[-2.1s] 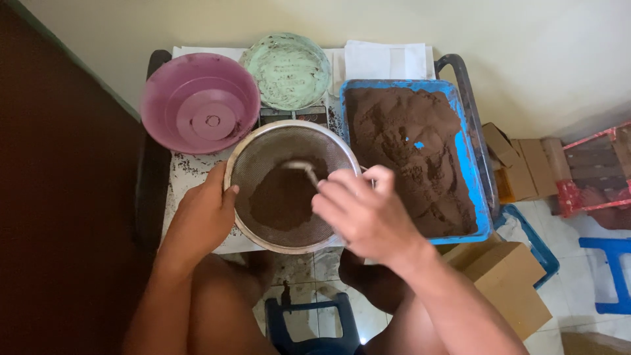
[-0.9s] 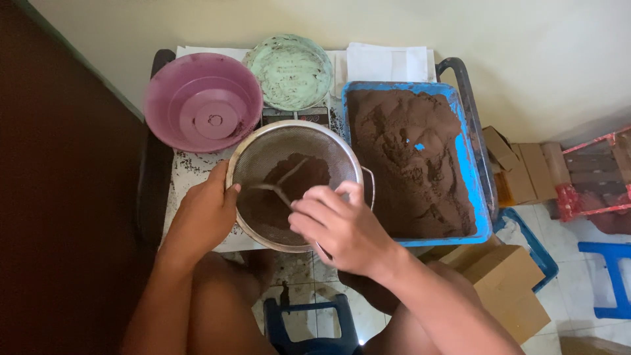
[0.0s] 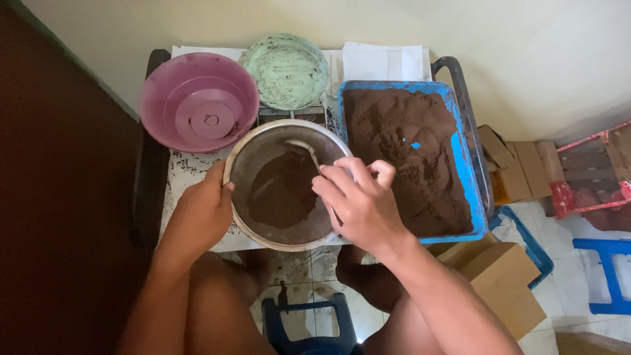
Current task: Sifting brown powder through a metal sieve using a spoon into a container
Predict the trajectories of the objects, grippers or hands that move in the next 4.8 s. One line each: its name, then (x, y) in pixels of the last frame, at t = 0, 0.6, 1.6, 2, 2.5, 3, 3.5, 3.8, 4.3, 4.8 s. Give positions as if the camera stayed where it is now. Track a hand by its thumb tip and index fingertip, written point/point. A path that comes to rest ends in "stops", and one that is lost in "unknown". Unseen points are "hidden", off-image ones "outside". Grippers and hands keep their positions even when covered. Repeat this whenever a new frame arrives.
metal spoon: (317, 164) (307, 193) (299, 192) (293, 200) (288, 208) (314, 169) (313, 172) (306, 193) (328, 167) (301, 203)
right hand: (321, 188)/(312, 186) (323, 219)/(312, 215) (319, 214)/(301, 213) (312, 223)/(298, 225) (311, 236)/(300, 237) (324, 192)/(314, 195) (327, 198)/(316, 200) (320, 213)/(310, 219) (338, 191)/(330, 193) (314, 219)/(311, 223)

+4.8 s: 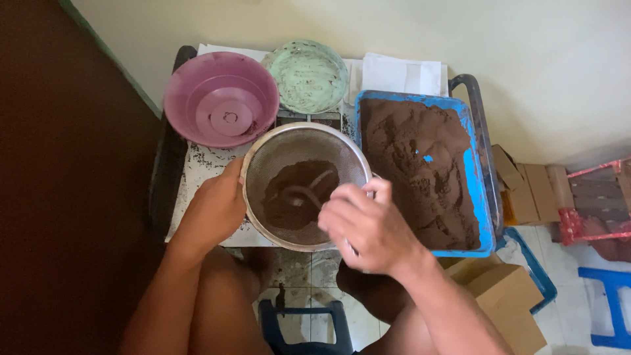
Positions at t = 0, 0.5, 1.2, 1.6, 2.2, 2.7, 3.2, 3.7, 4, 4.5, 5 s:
metal spoon: (317, 202) (326, 184) (358, 167) (324, 189) (331, 178) (326, 172) (298, 200) (300, 196) (323, 171) (301, 190) (295, 195)
left hand: (237, 180)/(247, 161) (239, 181)/(245, 162) (237, 162)/(233, 171) (238, 166)/(236, 145) (240, 179)/(237, 162) stops
right hand: (328, 219)/(324, 223) (334, 206)/(327, 204) (365, 182)/(361, 181) (337, 204)/(327, 207) (339, 193)/(329, 195) (334, 196)/(326, 195) (312, 219)/(304, 218) (312, 217)/(304, 217) (331, 197)/(321, 196) (313, 212)/(302, 210) (306, 216)/(298, 216)

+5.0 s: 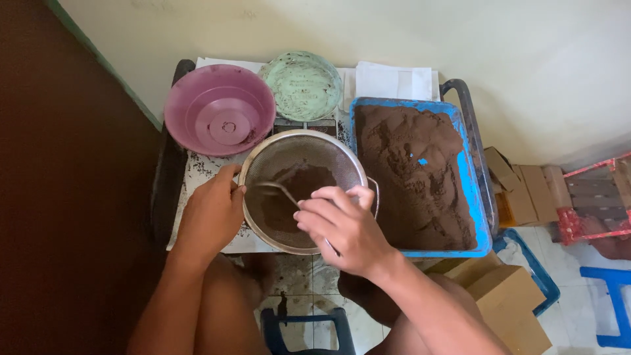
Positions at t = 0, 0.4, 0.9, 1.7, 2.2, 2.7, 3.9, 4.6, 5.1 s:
metal spoon: (292, 198) (332, 168) (313, 193) (310, 222) (336, 167) (316, 217) (343, 188) (329, 180) (319, 213)
right hand: (303, 218)/(296, 219) (338, 188)/(331, 189) (323, 213)/(314, 215) (323, 242)/(315, 243) (342, 191)/(334, 188) (327, 231)/(324, 234) (350, 200)/(344, 201) (337, 203)/(327, 203) (336, 229)/(323, 235)

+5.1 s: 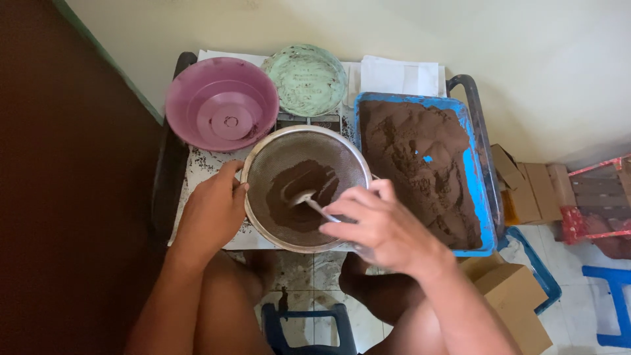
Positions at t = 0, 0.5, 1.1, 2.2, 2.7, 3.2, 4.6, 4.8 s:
metal spoon: (321, 211) (348, 200) (316, 198) (333, 173) (314, 217) (322, 186) (334, 166) (332, 162)
left hand: (243, 184)/(240, 164) (243, 184)/(240, 165) (244, 185)/(241, 165) (244, 184)/(241, 165) (245, 186)/(243, 177) (243, 186)/(244, 174) (273, 163)/(254, 150) (278, 162)/(258, 149)
right hand: (338, 227)/(326, 233) (363, 218)/(348, 222) (324, 212)/(317, 215) (340, 192)/(328, 189) (331, 237)/(327, 240) (335, 209)/(322, 206) (334, 162)/(330, 160) (337, 158)/(337, 155)

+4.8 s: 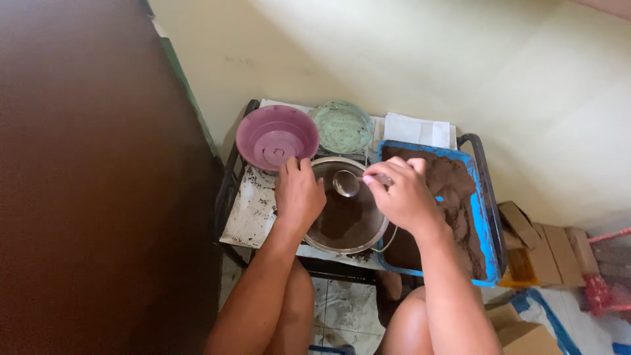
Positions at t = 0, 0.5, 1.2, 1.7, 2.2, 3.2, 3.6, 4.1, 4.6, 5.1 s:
metal spoon: (362, 180) (366, 178) (357, 188) (359, 194) (361, 192) (362, 180) (363, 184) (360, 177) (388, 165) (367, 177)
left hand: (319, 180)/(306, 168) (323, 189)/(311, 170) (321, 176)/(317, 158) (308, 170)/(313, 156) (308, 168)/(314, 157) (307, 171)/(307, 158) (307, 170)/(307, 159) (283, 142)/(311, 145) (291, 148)/(313, 153) (301, 154)/(310, 154)
right hand: (366, 177)/(366, 176) (373, 173)/(373, 171) (374, 183)/(369, 185) (372, 188)/(368, 191) (374, 187)/(370, 190) (378, 180)/(372, 182) (373, 184)/(371, 186) (372, 179)/(366, 181) (405, 160)/(396, 160) (377, 181)/(373, 179)

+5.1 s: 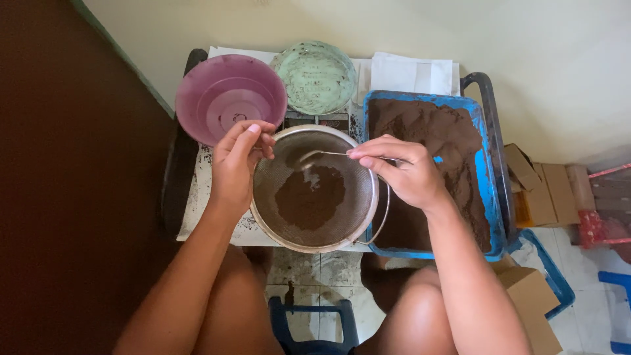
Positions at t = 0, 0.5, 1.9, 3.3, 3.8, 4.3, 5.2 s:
metal spoon: (345, 155) (367, 164) (347, 162) (323, 174) (326, 171) (316, 203) (318, 202)
right hand: (359, 160)/(353, 157) (382, 167)/(379, 167) (356, 164)/(354, 166) (329, 181)/(324, 184) (333, 184)/(330, 188) (317, 198)/(320, 209) (321, 209)/(325, 221)

